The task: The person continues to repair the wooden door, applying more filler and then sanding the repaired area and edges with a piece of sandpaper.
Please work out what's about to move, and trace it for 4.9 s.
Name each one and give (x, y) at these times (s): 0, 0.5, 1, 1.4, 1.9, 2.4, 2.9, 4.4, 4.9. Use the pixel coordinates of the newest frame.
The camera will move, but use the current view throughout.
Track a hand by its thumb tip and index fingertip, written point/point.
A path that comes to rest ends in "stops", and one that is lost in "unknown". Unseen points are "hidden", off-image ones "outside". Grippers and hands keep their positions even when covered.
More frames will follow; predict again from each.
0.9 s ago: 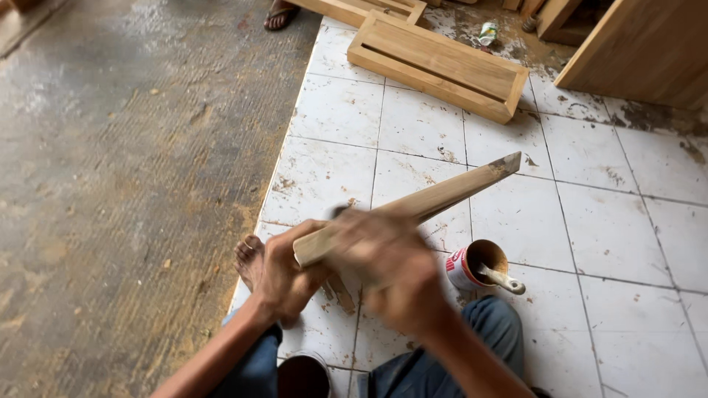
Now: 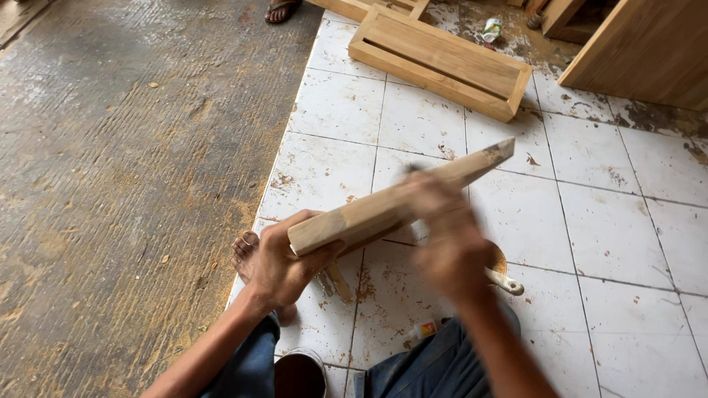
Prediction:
folded piece of sandpaper: (423, 192) (505, 167) (393, 210) (406, 204) (334, 240) (312, 245) (328, 239) (432, 152) (483, 141)
left hand: (337, 245)/(335, 228) (339, 247)/(337, 234) (337, 247)/(337, 234) (332, 255)/(340, 238) (332, 255)/(330, 243) (319, 250)/(317, 248) (325, 253)/(333, 239) (343, 239)/(334, 226) (344, 237)/(336, 225)
right hand: (433, 216)/(400, 193) (498, 180)/(487, 162) (408, 229)/(383, 202) (419, 239)/(395, 202) (362, 257)/(325, 233) (336, 268)/(301, 236) (352, 244)/(321, 234) (421, 175)/(409, 146) (472, 162)/(461, 143)

